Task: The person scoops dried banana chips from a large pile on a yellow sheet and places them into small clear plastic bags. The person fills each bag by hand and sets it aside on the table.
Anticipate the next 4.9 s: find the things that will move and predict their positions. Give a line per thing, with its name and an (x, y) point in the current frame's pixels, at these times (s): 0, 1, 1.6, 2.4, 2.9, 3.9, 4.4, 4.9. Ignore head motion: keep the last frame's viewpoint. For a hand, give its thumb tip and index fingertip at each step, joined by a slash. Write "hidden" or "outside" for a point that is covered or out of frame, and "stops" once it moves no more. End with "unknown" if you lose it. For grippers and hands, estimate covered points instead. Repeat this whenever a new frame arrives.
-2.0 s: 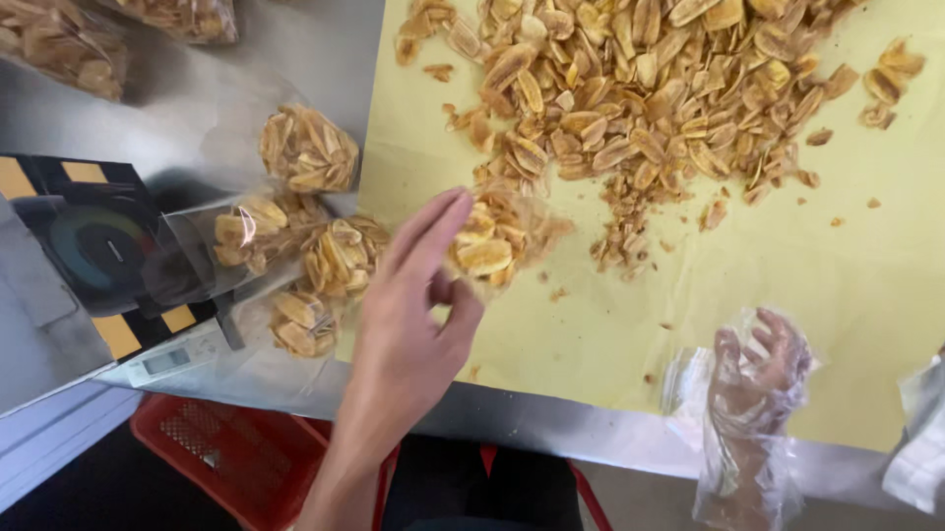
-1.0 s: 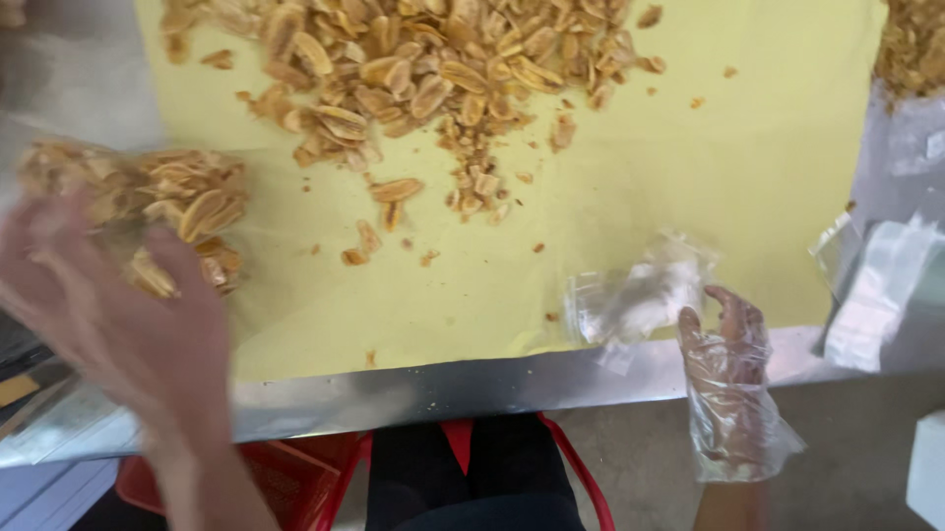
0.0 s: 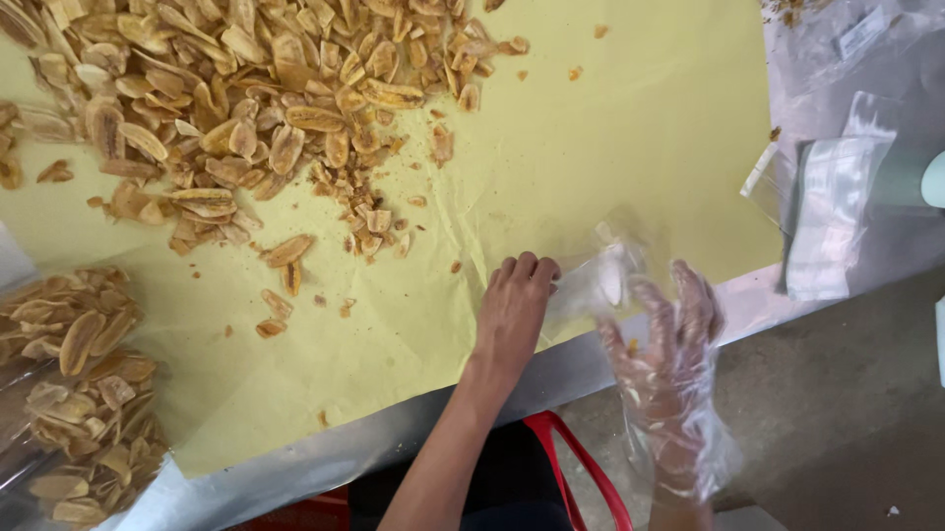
small clear plastic bag: hidden (578, 279) (562, 347) (538, 348) (529, 361) (504, 302) (443, 225) (538, 225)
left hand: (549, 289)/(553, 269) (530, 299)/(540, 276) (553, 366)/(557, 363) (525, 342)/(505, 315) (522, 383)/(526, 348) (452, 329)/(455, 279) (525, 374)/(526, 325) (555, 394)/(568, 351)
right hand: (599, 314)/(640, 282) (606, 306)/(640, 267) (599, 363)/(572, 342) (560, 351)/(560, 330) (554, 351)/(546, 339) (555, 339)/(563, 302) (519, 352)/(523, 321) (510, 350)/(518, 306)

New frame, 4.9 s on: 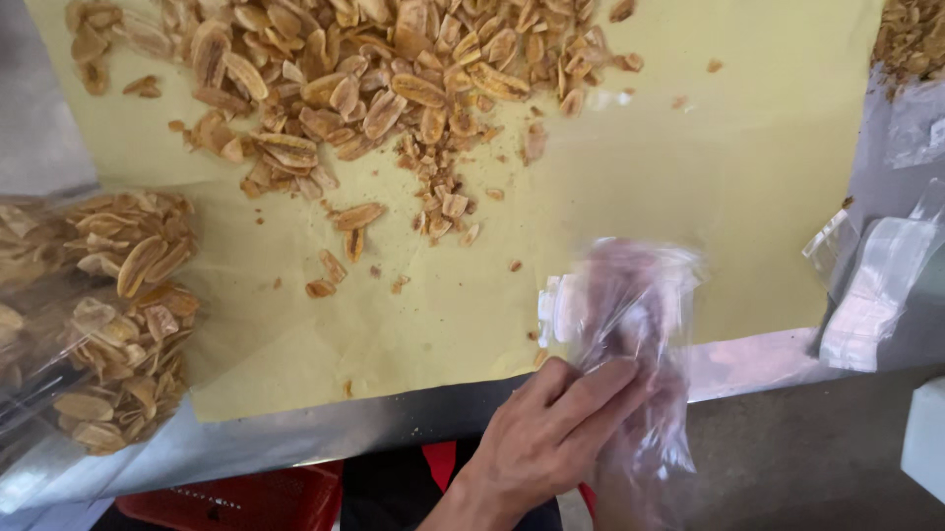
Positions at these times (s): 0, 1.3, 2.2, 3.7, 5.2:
small clear plastic bag: (628, 236) (410, 240) (301, 99) (195, 108) (276, 65)
left hand: (615, 412)/(646, 373) (383, 363)/(374, 304) (345, 206)/(374, 35) (237, 235)/(194, 72) (333, 169)/outside
right hand: (568, 358)/(584, 314) (636, 103)/(694, 71) (563, 38)/(585, 2) (407, 147)/(446, 40) (346, 152)/(410, 51)

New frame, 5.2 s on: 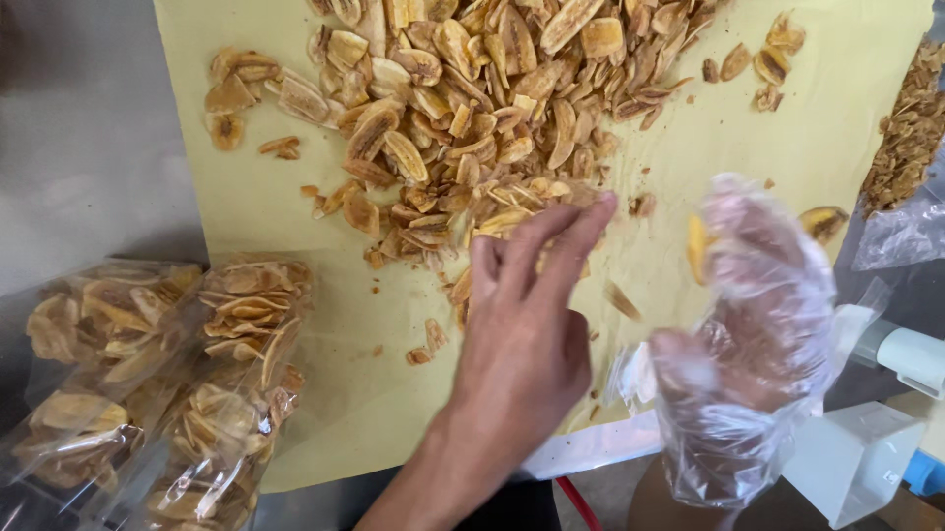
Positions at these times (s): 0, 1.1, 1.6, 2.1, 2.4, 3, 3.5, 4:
small clear plastic bag: (520, 221) (478, 228) (473, 234) (475, 234) (479, 255) (455, 258) (465, 272) (488, 288)
handful of banana chips: hidden (691, 266) (627, 323) hidden hidden hidden hidden hidden
handful of banana chips: hidden hidden hidden hidden hidden hidden (595, 196) (531, 305)
left hand: (549, 313)/(596, 192) (507, 318)/(528, 210) (513, 321)/(532, 218) (495, 312)/(525, 239) (499, 350)/(534, 314) (469, 352)/(480, 267) (487, 329)/(479, 245) (498, 339)/(484, 234)
right hand: (645, 340)/(729, 275) (698, 268)/(715, 258) (570, 368)/(604, 322) (554, 296)/(639, 263) (585, 278)/(612, 260) (571, 176)/(656, 135) (575, 183)/(593, 170) (539, 318)/(546, 321)

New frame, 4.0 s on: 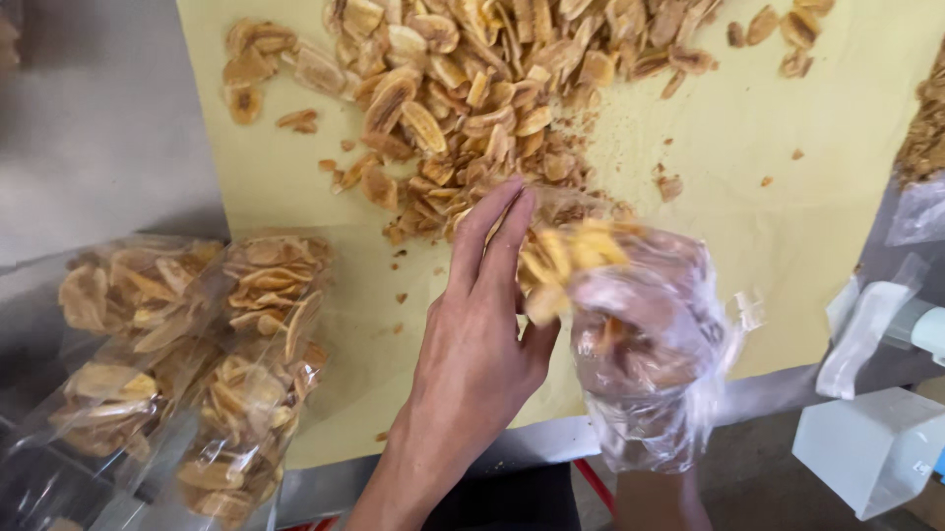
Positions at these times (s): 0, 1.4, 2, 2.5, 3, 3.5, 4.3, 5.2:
small clear plastic bag: (524, 251) (447, 442) (321, 455) (306, 416) stops
small clear plastic bag: hidden hidden hidden hidden (630, 308) (662, 360) (816, 497) (821, 523)
left hand: (534, 303)/(522, 191) outside/(457, 479) outside (416, 387)/(381, 375) (524, 401)/(528, 379) (666, 405)/(650, 379) (807, 530)/(788, 506) outside
right hand: (580, 278)/(589, 277) outside (601, 435)/(634, 397) (632, 430)/(654, 398) (627, 295)/(669, 271) (668, 369)/(720, 323) (808, 507)/(819, 429) (810, 516)/(825, 450)

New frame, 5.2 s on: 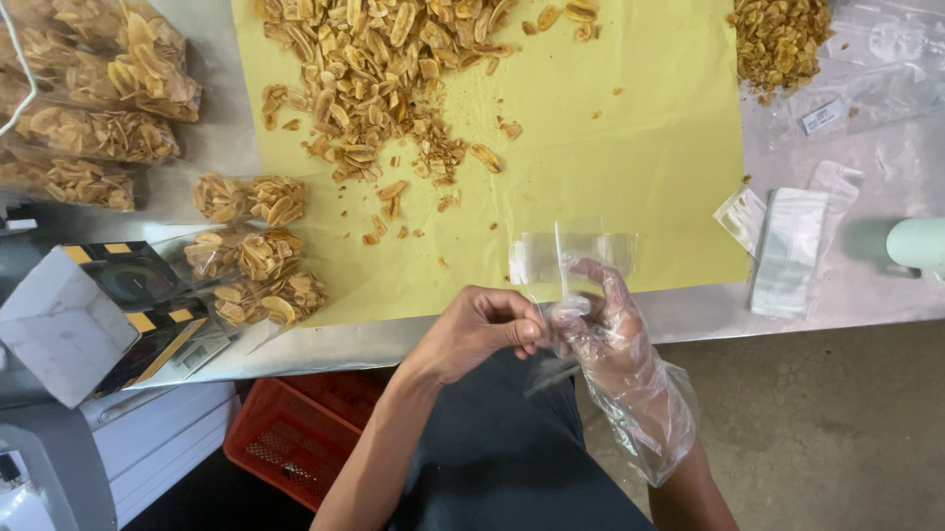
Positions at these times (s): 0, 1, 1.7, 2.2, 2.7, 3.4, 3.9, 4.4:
small clear plastic bag: (558, 313) (573, 293) (555, 233) (520, 193) (554, 243) (468, 258) (468, 252) (473, 186)
handful of banana chips: hidden hidden hidden hidden hidden hidden outside (536, 100)
left hand: (537, 327)/(541, 332) (552, 304)/(543, 284) (541, 278)/(556, 217) (520, 271)/(536, 246) (515, 270)/(527, 265) (432, 272)/(444, 241) (427, 276)/(442, 243) (460, 210)/(459, 163)
right hand: (559, 313)/(573, 265) (569, 301)/(570, 287) (562, 283)/(555, 264) (545, 251)/(550, 209) (530, 253)/(522, 257) (601, 32)/outside outside (528, 112)/(535, 98)

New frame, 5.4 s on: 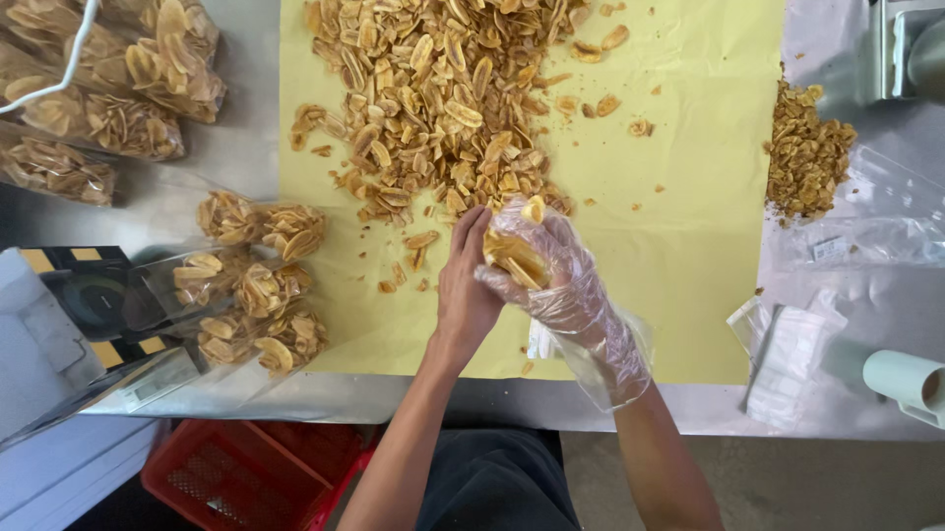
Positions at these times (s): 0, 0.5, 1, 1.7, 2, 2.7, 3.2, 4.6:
small clear plastic bag: (495, 258) (467, 253) (487, 227) (488, 230) (474, 230) (451, 345) (405, 349) (340, 301)
handful of banana chips: hidden hidden (515, 200) (499, 210) hidden hidden hidden hidden
left hand: (507, 274)/(484, 211) (455, 279)/(444, 225) (483, 252)/(473, 197) (495, 248)/(466, 180) (466, 250)/(449, 194) (418, 384)/(426, 324) (369, 378)/(372, 344) (574, 324)/(574, 315)
right hand: (491, 273)/(509, 222) (487, 230)/(549, 171) (504, 203)/(515, 180) (469, 236)/(489, 199) (483, 216)/(494, 190) (496, 350)/(511, 355) (549, 362)/(558, 358) (643, 408)/(652, 411)

